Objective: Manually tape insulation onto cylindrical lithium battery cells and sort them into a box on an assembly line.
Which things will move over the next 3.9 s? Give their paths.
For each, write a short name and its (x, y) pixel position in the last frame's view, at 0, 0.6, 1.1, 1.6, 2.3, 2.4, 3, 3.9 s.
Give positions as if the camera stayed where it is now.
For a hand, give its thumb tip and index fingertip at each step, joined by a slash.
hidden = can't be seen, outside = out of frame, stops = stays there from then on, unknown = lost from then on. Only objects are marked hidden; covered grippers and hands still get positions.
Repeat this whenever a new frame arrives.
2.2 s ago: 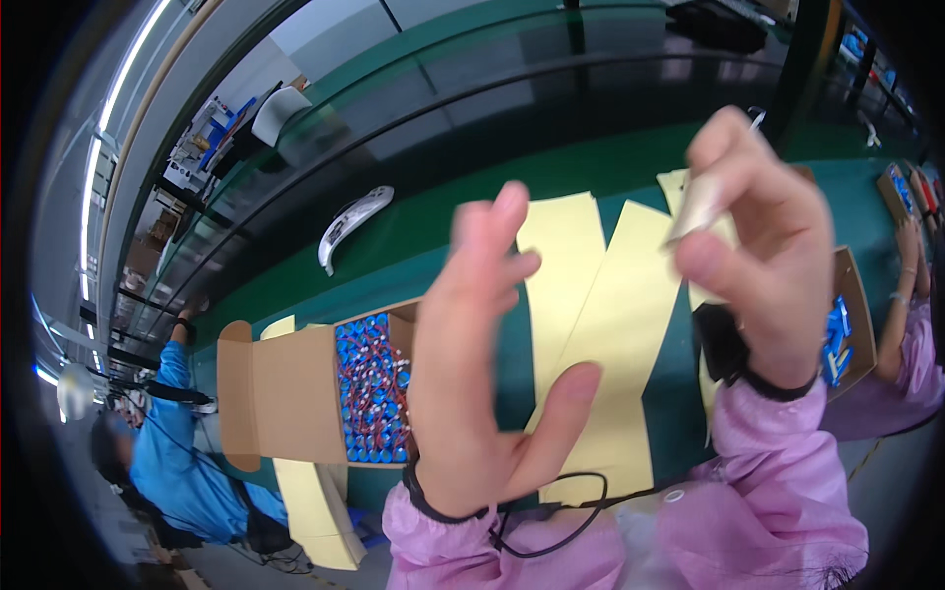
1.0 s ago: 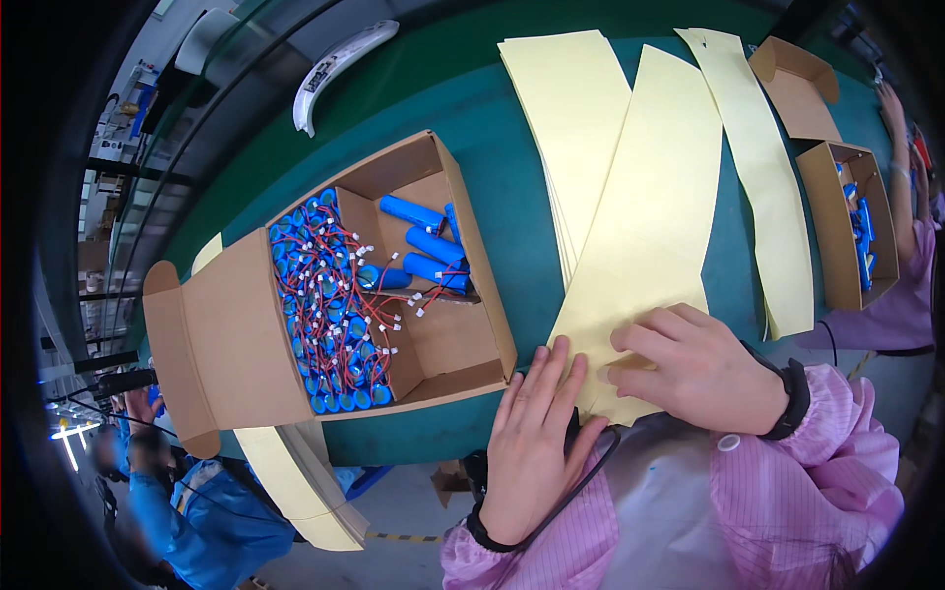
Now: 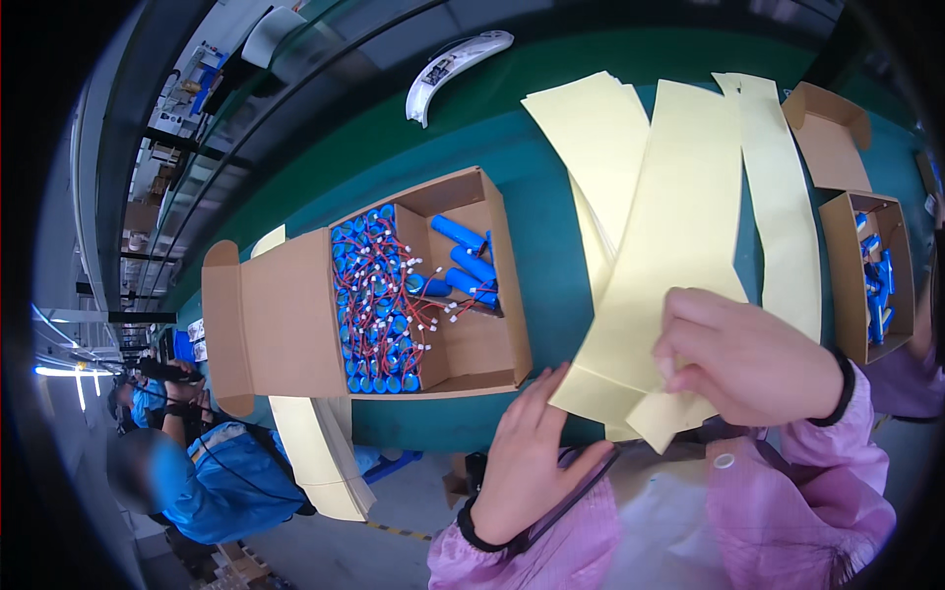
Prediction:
long yellow tape backing sheet: (672, 243) (670, 243) (697, 185) stops
blue battery cell with wire lead: (458, 233) (458, 233) (458, 233) (455, 248) (662, 232) (660, 229) (644, 218) (647, 216)
small yellow insulation tape piece: (660, 417) (675, 305) (675, 205) (685, 212) (675, 240) (672, 243) (651, 243) (637, 246)
left hand: (599, 437)/(575, 386) (653, 450)/(634, 413) (456, 319)/(457, 287) (436, 254)/(447, 228) (665, 246)/(639, 198) (664, 246)/(644, 201) (646, 219)/(634, 194) (638, 221)/(610, 183)
right hand: (680, 391)/(680, 384) (646, 383)/(642, 365) (721, 184)/(704, 185) (746, 188)/(732, 190) (737, 210)/(716, 208) (733, 213)/(713, 211) (704, 215)/(689, 217) (694, 229)/(686, 226)

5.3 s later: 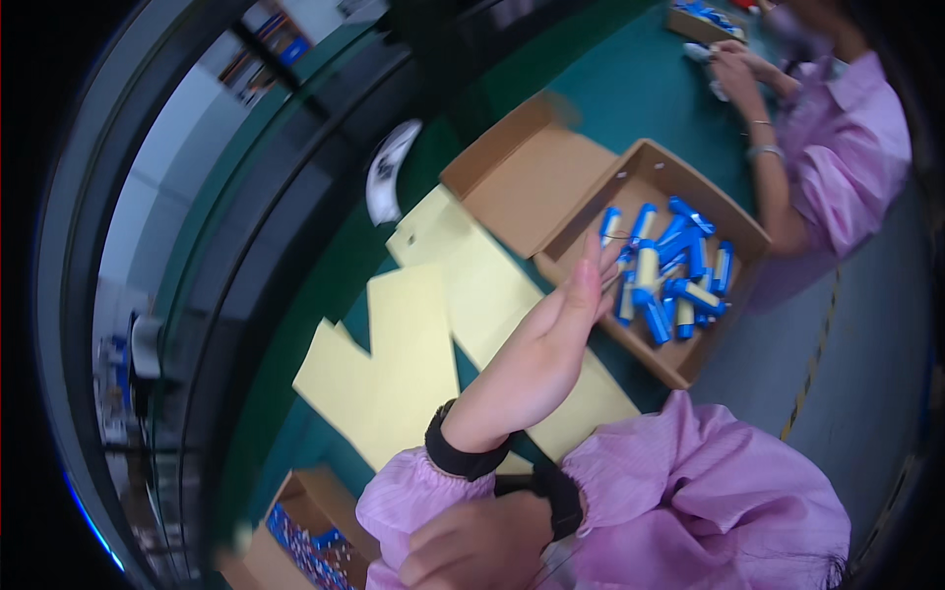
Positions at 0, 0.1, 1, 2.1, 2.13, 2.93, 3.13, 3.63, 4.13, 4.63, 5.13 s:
long yellow tape backing sheet: (413, 376) (413, 376) (413, 376) (413, 376) (413, 376) (464, 398) (446, 414) (454, 383) stops
blue battery cell with wire lead: (344, 510) (344, 510) (344, 510) (344, 510) (344, 510) (344, 510) (344, 510) (361, 500) (292, 497) (328, 507) (371, 515)
blue battery cell with wire lead: (351, 521) (351, 521) (351, 521) (351, 521) (351, 521) (351, 521) (351, 521) (368, 514) (306, 523) (394, 494) (377, 520)
small yellow insulation tape piece: hidden hidden hidden hidden hidden hidden (406, 543) (384, 423) (398, 426) (375, 450) (375, 436)
left hand: (584, 265)/(601, 240) (541, 301)/(568, 273) (515, 542)/(462, 508) (514, 541)/(468, 514) (514, 542)/(467, 514) (506, 532)/(460, 511) (489, 565)/(449, 538) (352, 509)/(345, 492) (320, 527)/(302, 519) (410, 498)/(388, 484) (371, 517)/(359, 497)
right hand: outside outside/(445, 587) (498, 524)/(491, 518) (471, 550)/(455, 544) (472, 547)/(456, 540) (473, 537)/(459, 540) (414, 528)/(394, 510) (386, 427)/(387, 412) (400, 440)/(400, 430) (389, 459)/(388, 449) (386, 448)/(388, 437)

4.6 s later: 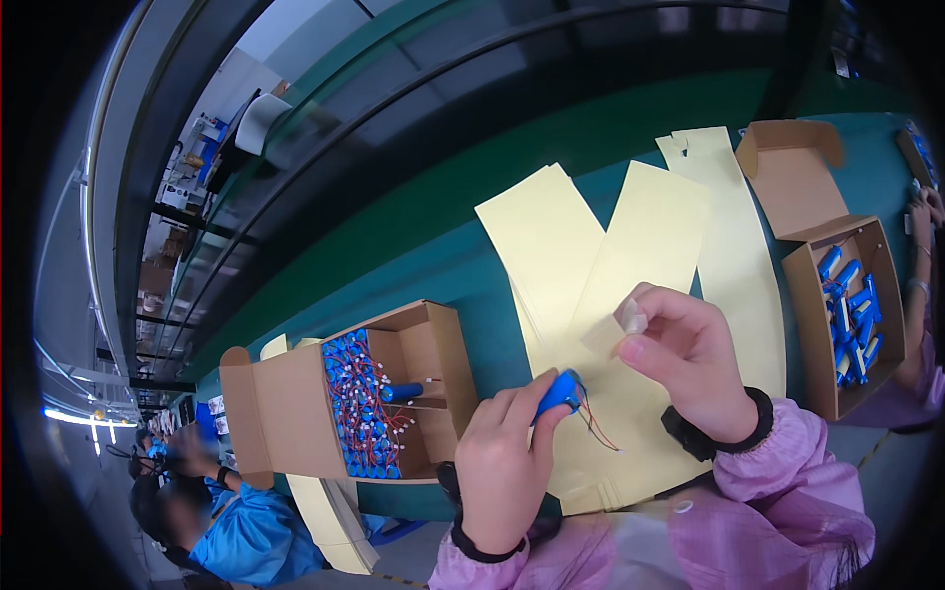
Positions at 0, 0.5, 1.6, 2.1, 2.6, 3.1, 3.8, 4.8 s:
long yellow tape backing sheet: (620, 310) (620, 310) (620, 310) (620, 310) (620, 310) (620, 310) (620, 310) (657, 319)
blue battery cell with wire lead: (469, 379) (527, 411) (585, 350) (536, 355) (678, 288) hidden hidden hidden
blue battery cell with wire lead: (558, 395) (592, 425) (592, 425) (592, 425) hidden hidden (544, 445) (500, 480)
small yellow insulation tape piece: (604, 333) (619, 317) (607, 344) (647, 317) (685, 290) hidden hidden hidden
left hand: (555, 406)/(539, 379) (540, 416)/(522, 383) (591, 359)/(574, 326) (527, 353)/(538, 324) (693, 262)/(696, 267) (676, 339)/(668, 295) (545, 461)/(559, 429) (540, 463)/(516, 466)
right hand: (618, 352)/(624, 340) (628, 337)/(635, 326) (621, 350)/(629, 346) (570, 379)/(614, 343) (645, 550)/(673, 521) (661, 490)/(690, 441) (624, 462)/(596, 446) (580, 448)/(523, 430)

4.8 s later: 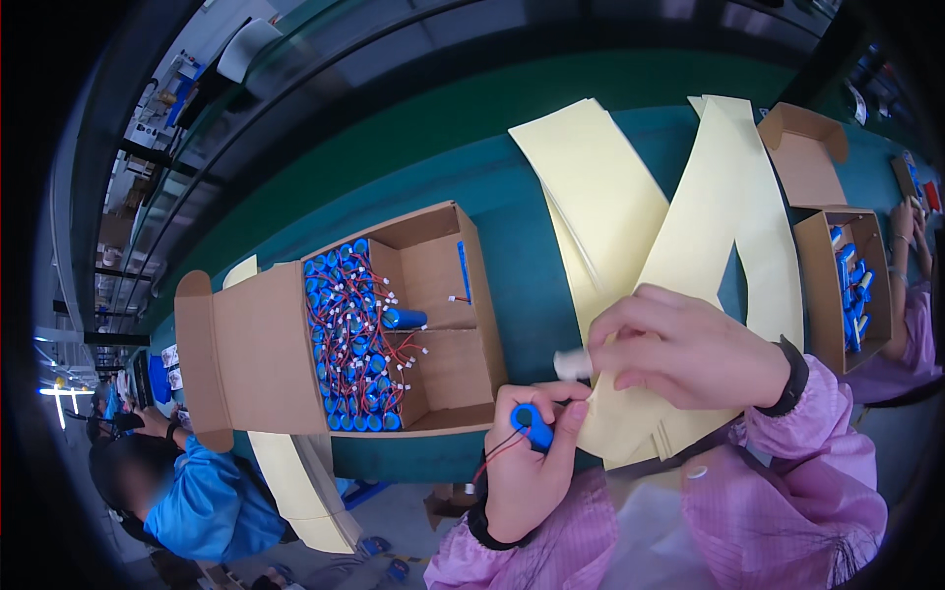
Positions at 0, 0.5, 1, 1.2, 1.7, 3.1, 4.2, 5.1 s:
blue battery cell with wire lead: (533, 428) (553, 421) (563, 411) (524, 405) (624, 347) (621, 357) (648, 341) (861, 310)
small yellow insulation tape piece: hidden hidden (667, 300) (666, 306) (657, 362) (645, 367) (637, 354) (861, 309)
left hand: (580, 406)/(552, 410) (606, 414)/(574, 407) (600, 411)/(569, 399) (557, 405)/(537, 386) (613, 357)/(602, 304) (583, 345)/(596, 312) (635, 352)/(634, 323) (659, 430)/(657, 383)
right hand: (628, 385)/(578, 360) (644, 402)/(625, 415) (675, 303)/(683, 277) (667, 313)/(674, 291) (664, 348)/(667, 335) (649, 360)/(652, 339) (643, 332)/(650, 218) (882, 305)/(915, 268)

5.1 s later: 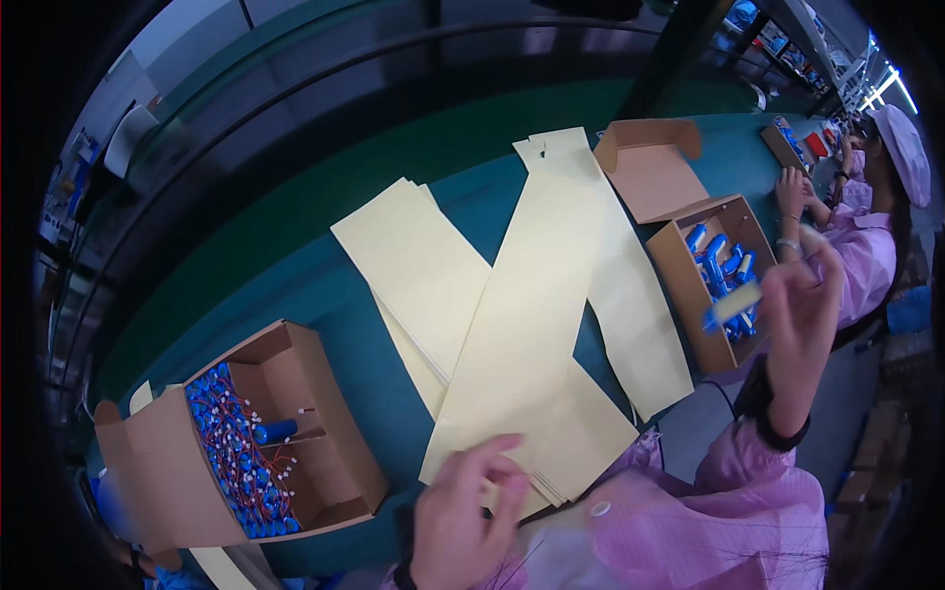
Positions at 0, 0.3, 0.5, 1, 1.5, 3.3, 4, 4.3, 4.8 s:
long yellow tape backing sheet: (524, 310) (524, 310) (539, 300) (537, 317) (518, 322) (546, 411) (586, 324) stops
blue battery cell with wire lead: (305, 379) (305, 379) (305, 379) (305, 379) (305, 379) (305, 379) (275, 366) (263, 360) (479, 364)
small yellow insulation tape piece: hidden hidden hidden hidden hidden (513, 328) (496, 362) (523, 383) (543, 385)
left hand: (530, 485)/(515, 443) (480, 470)/(419, 424) (479, 476)/(424, 435) (465, 485)/(409, 442) (494, 488)/(408, 422) (495, 491)/(409, 431) (318, 368)/(304, 352) (284, 370)/(261, 368) (479, 367)/(486, 330)
right hand: (760, 291)/(795, 238) (732, 268)/(768, 213) (705, 300)/(715, 252) (532, 441)/(486, 432) (521, 447)/(487, 445) (511, 332)/(509, 321) (509, 350)/(514, 339) (529, 369)/(535, 354) (547, 367)/(556, 355)

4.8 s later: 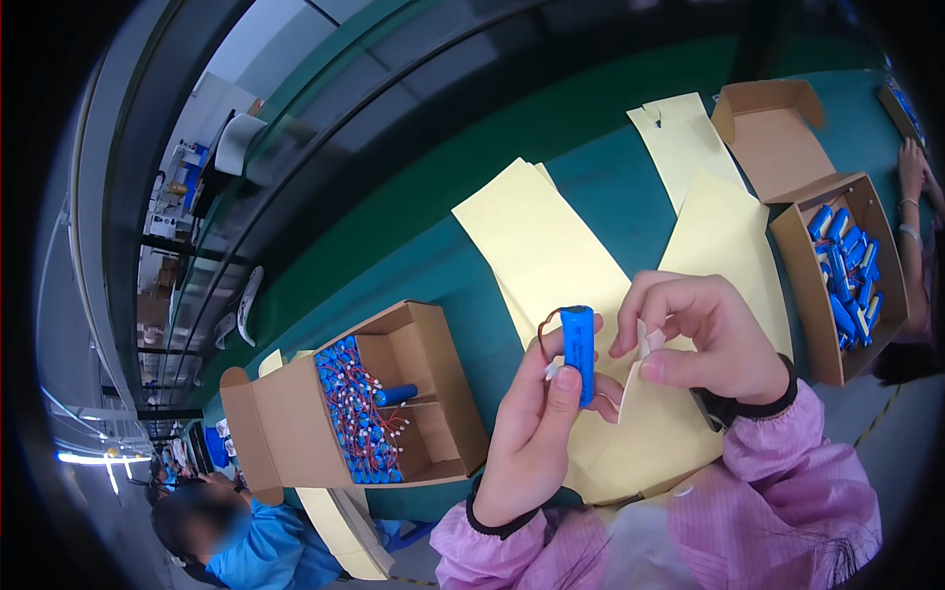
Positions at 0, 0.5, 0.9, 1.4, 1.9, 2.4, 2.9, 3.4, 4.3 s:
long yellow tape backing sheet: (701, 317) (701, 317) (701, 317) (701, 317) (701, 317) (701, 317) (701, 317) (701, 317) (683, 338)
blue battery cell with wire lead: (577, 355) (609, 360) (601, 357) (607, 348) (561, 346) (646, 359) (758, 373) (843, 316) hidden
small yellow insulation tape piece: (631, 386) (626, 372) (626, 369) (623, 356) (666, 363) (709, 370) (757, 376) (842, 318) hidden
left hand: (571, 363)/(589, 322) (600, 369)/(601, 332) (593, 369)/(582, 317) (598, 359)/(596, 315) (575, 366)/(586, 347) (548, 367)/(542, 338) (640, 444)/(643, 370) (639, 449)/(626, 379) (615, 479)/(584, 421)
right hand: (637, 369)/(649, 357) (637, 359)/(656, 345) (636, 349)/(652, 343) (627, 346)/(645, 332) (602, 357)/(605, 287) (588, 442)/(564, 378) (753, 405)/(769, 356) (848, 331)/(862, 292) (634, 460)/(610, 444)

